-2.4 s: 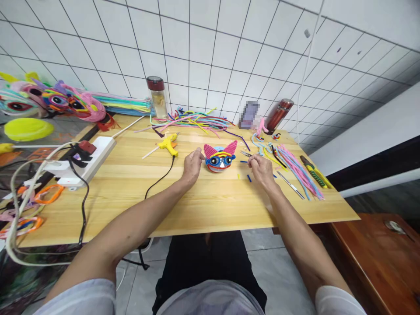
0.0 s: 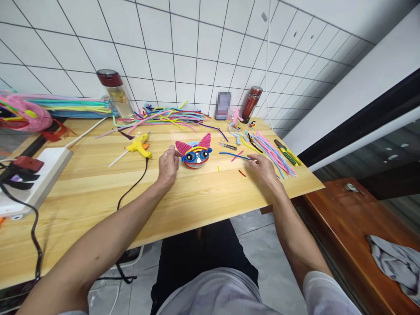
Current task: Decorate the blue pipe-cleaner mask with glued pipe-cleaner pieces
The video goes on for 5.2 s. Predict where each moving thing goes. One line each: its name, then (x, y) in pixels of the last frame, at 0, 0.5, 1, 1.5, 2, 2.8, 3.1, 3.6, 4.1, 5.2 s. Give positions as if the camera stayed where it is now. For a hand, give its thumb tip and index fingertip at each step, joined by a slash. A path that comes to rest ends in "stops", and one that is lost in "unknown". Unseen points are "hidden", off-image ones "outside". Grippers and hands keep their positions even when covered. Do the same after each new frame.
short red pipe-cleaner piece: (242, 173) (240, 174) (238, 175) (235, 176) (213, 178) (211, 174) (210, 161) (205, 151) (208, 169) (208, 174)
left hand: (173, 144)/(177, 157) (172, 144)/(176, 156) (170, 143)/(177, 156) (190, 158)/(189, 171) (211, 182)/(210, 184) (207, 177)/(206, 178) (207, 174)/(206, 170) (205, 172)/(205, 174) (206, 173)/(203, 177) (208, 171)/(205, 177)
right hand: (250, 161)/(246, 156) (241, 171)/(240, 170) (242, 168)/(240, 171) (238, 173)/(237, 175) (214, 178)/(211, 179) (215, 174)/(213, 175) (215, 157)/(212, 160) (210, 149)/(206, 151) (211, 166)/(207, 170) (212, 170)/(210, 174)

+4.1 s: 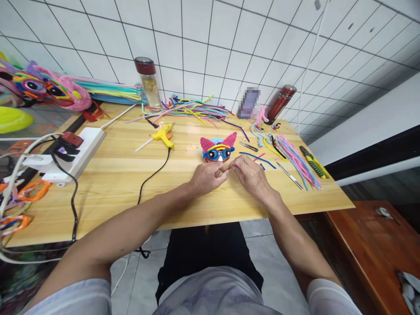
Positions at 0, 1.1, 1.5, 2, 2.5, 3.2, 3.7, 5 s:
left hand: (227, 172)/(222, 175) (231, 170)/(225, 175) (233, 170)/(226, 175) (236, 174)/(229, 175) (235, 174)/(229, 173) (232, 170)/(228, 170) (235, 172)/(229, 176) (234, 174)/(227, 178)
right hand: (234, 165)/(229, 169) (234, 169)/(232, 173) (236, 170)/(232, 169) (237, 170)/(234, 173) (237, 170)/(235, 172) (235, 174)/(235, 175) (237, 177)/(235, 179) (236, 176)/(231, 170)

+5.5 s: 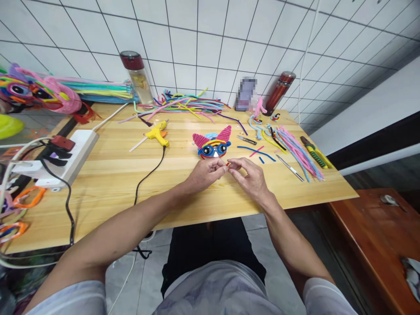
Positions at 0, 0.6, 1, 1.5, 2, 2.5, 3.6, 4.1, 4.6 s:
short red pipe-cleaner piece: (228, 164) (222, 149) (223, 149) (224, 148) (223, 147) (221, 152) (228, 163) (233, 178) (234, 176)
left hand: (228, 169)/(224, 173) (209, 148)/(208, 152) (205, 146)/(204, 150) (209, 150)/(208, 155) (213, 152)/(211, 158) (217, 156)/(216, 159) (227, 165)/(222, 173) (230, 179)/(227, 184) (233, 177)/(228, 181)
right hand: (230, 169)/(226, 163) (225, 151)/(220, 146) (224, 150)/(219, 145) (225, 150)/(220, 146) (225, 149)/(220, 146) (225, 155)/(219, 149) (231, 169)/(228, 170) (235, 180)/(235, 183) (260, 176)/(258, 175)

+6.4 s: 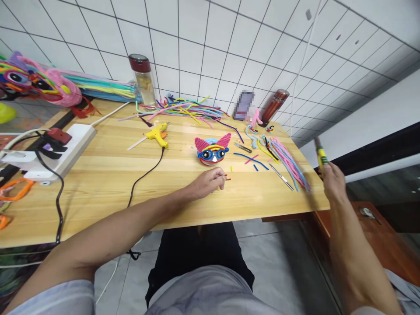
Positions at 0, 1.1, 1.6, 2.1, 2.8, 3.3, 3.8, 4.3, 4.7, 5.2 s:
short red pipe-cleaner piece: (228, 178) (250, 167) (245, 165) (246, 168) (242, 165) (247, 176) (247, 175) (247, 179) (247, 181) (251, 183)
yellow-green handled pliers: hidden (267, 184) (256, 182) (255, 183) (252, 180) (309, 169) (310, 172) (321, 176) stops
left hand: (226, 180)/(223, 182) (250, 171)/(246, 174) (245, 169)/(243, 172) (246, 171)/(246, 175) (243, 168)/(242, 173) (246, 176)/(241, 183) (245, 175)/(242, 181) (244, 181)/(242, 184) (247, 185)/(244, 185) (251, 187)/(248, 188)

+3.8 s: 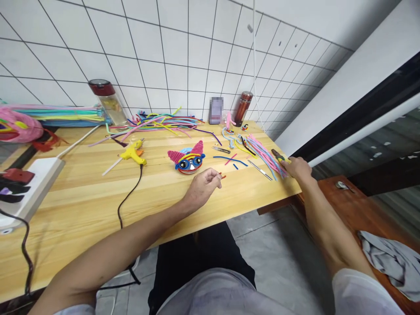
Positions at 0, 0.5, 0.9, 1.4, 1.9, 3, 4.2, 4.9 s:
short red pipe-cleaner piece: (222, 176) (224, 179) (224, 182) (227, 183) (226, 186) (223, 184) (228, 186) (227, 186)
left hand: (220, 176)/(219, 183) (221, 182)/(220, 186) (224, 186)/(222, 186) (227, 186)/(225, 188) (226, 190)/(225, 190) (225, 191)/(220, 192) (231, 190)/(224, 188) (232, 192)/(224, 192)
right hand: (279, 162)/(282, 163) (229, 182)/(227, 183) (230, 182)/(228, 186) (230, 186)/(231, 188) (229, 190)/(230, 193) (226, 187)/(223, 187) (232, 187)/(229, 190) (231, 186)/(227, 188)

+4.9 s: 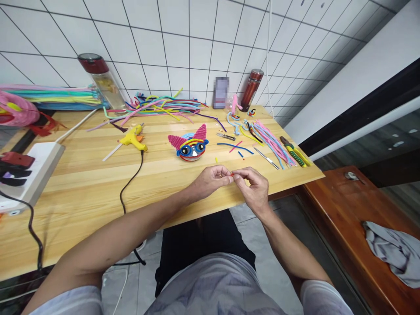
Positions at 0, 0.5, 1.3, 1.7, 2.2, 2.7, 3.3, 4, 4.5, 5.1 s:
short red pipe-cleaner piece: (232, 174) (232, 174) (229, 175) (233, 176) (231, 174) (230, 169) (227, 166) (218, 165) stops
left hand: (237, 180)/(228, 180) (233, 176)/(228, 179) (231, 173)/(226, 178) (234, 177)/(228, 180) (233, 174)/(227, 177) (232, 169)/(225, 172) (230, 168)/(223, 170) (106, 103)/(113, 122) (134, 145)/(128, 143) (62, 123)/(73, 127)
right hand: (236, 174)/(231, 175) (235, 174)/(231, 174) (231, 177)/(229, 175) (232, 178)/(229, 176) (235, 177)/(233, 178) (233, 169)/(230, 172) (231, 168)/(227, 170) (225, 163)/(221, 165) (223, 163)/(219, 167) (128, 174)/(138, 160)

